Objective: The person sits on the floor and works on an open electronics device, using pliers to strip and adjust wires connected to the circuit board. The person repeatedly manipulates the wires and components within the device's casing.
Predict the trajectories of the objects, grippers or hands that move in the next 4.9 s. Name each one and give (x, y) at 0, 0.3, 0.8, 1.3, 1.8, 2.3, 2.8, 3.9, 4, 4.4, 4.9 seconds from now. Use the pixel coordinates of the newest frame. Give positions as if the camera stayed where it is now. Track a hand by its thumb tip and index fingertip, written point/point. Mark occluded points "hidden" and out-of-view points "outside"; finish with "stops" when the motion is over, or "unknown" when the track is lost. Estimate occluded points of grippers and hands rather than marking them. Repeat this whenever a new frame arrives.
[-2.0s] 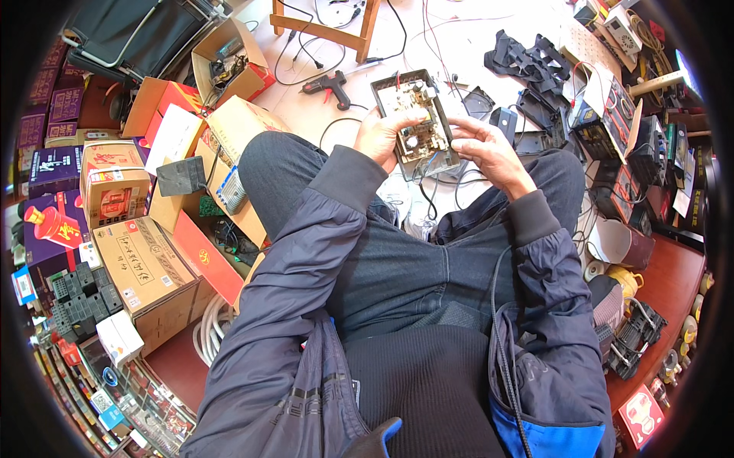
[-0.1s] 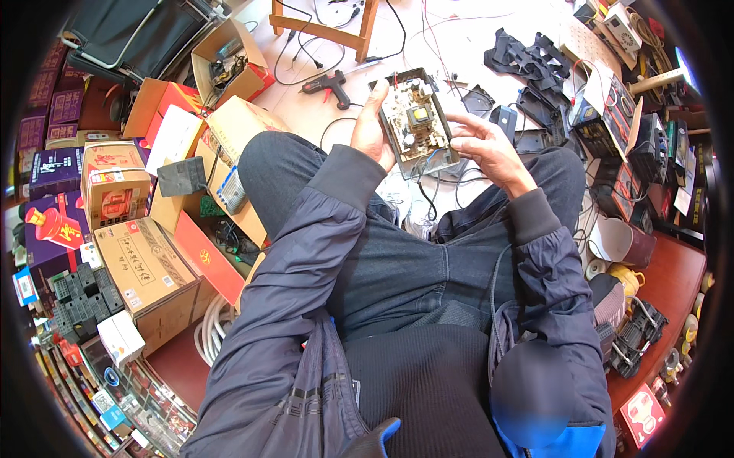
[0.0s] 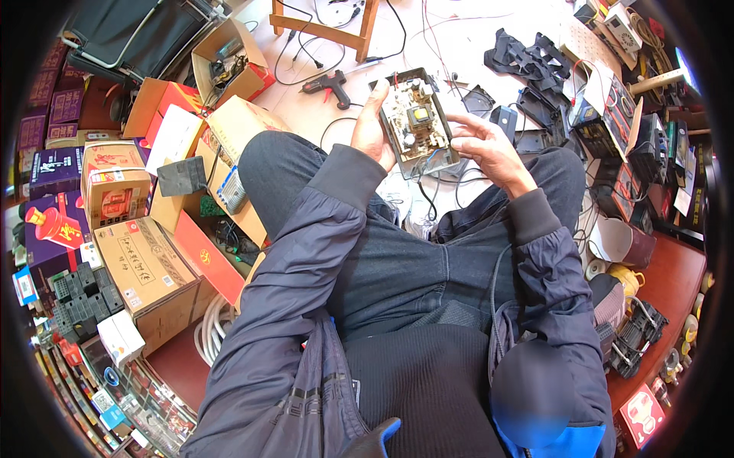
left hand: (378, 81)/(415, 87) (377, 80)/(415, 85) (393, 88)/(418, 94) (369, 77)/(413, 80) (370, 81)/(411, 84) (370, 81)/(410, 84) (371, 81)/(410, 82) (361, 78)/(410, 79) (362, 78)/(409, 78) (366, 78)/(413, 80) (374, 81)/(415, 88)

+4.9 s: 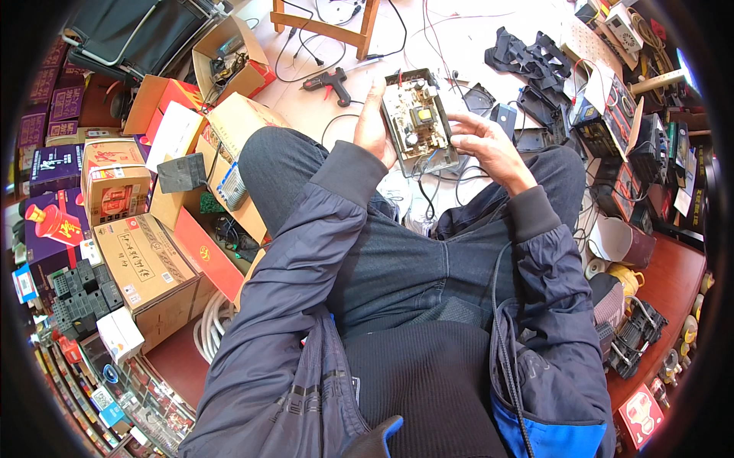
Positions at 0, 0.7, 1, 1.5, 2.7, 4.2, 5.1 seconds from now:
left hand: (375, 78)/(416, 85) (415, 105)/(422, 102) (418, 107)/(422, 102) (421, 111)/(423, 104) (421, 111)/(423, 104) (379, 83)/(413, 82) (369, 88)/(405, 84)

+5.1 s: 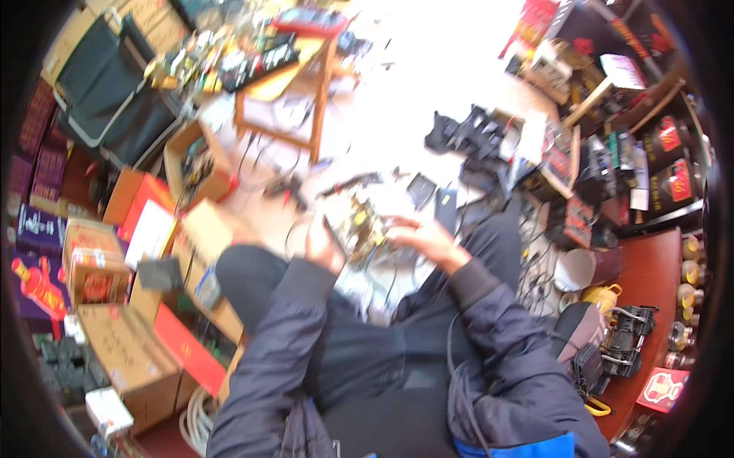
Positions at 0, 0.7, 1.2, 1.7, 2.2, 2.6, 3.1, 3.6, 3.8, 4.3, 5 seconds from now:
open black charger casing with circuit board and cord: (357, 224) (253, 184) (221, 191) stops
left hand: (318, 199)/(348, 191) (210, 179)/(236, 160) (180, 195)/(200, 179) stops
right hand: (391, 235)/(381, 218) (426, 188)/(419, 184) (452, 176)/(446, 173) stops

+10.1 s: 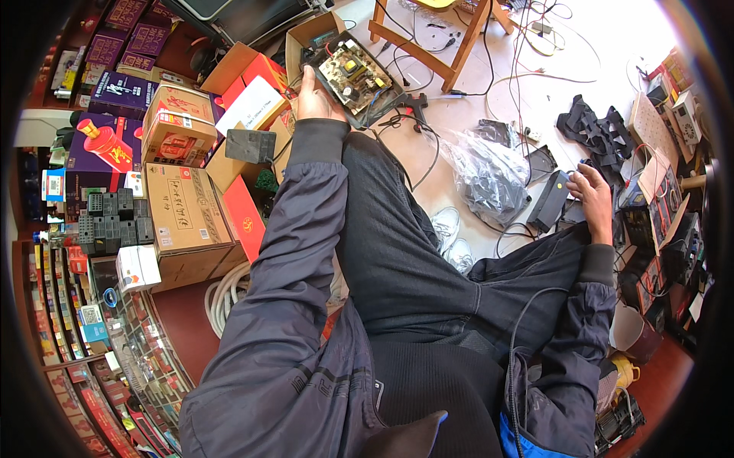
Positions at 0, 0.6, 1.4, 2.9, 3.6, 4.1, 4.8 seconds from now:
open black charger casing with circuit board and cord: (356, 79) (359, 81) (360, 81) (424, 106) (424, 108) (425, 110) (433, 112)
left hand: (305, 66)/(328, 56) (306, 66)/(334, 54) (307, 64)/(335, 53) (392, 94)/(410, 79) (400, 95)/(418, 84) (402, 95)/(419, 85) (407, 96)/(427, 87)

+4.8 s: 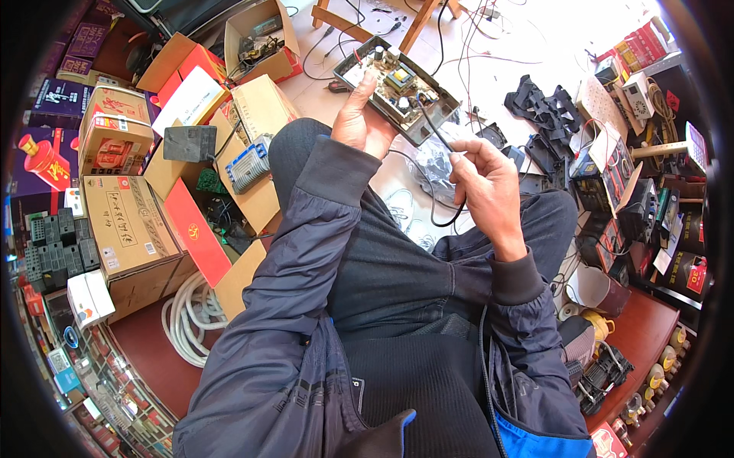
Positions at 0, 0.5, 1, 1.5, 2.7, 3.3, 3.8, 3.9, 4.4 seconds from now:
open black charger casing with circuit board and cord: (398, 89) (401, 92) (403, 93) (400, 95) (389, 55) outside (400, 71) (403, 78) (398, 110)
left hand: (370, 73)/(388, 65) (374, 76)/(392, 68) (397, 92)/(401, 74) (403, 97)/(401, 75) (334, 8)/outside outside (361, 40)/(387, 35) (370, 52)/(393, 47) (365, 79)/(382, 72)
right hand: (454, 159)/(448, 151) (447, 152)/(442, 140) (445, 150)/(441, 140) (438, 160)/(434, 149) (473, 134)/(463, 105) (581, 91)/(569, 32) (485, 162)/(475, 135) (482, 159)/(474, 137) (440, 167)/(445, 167)

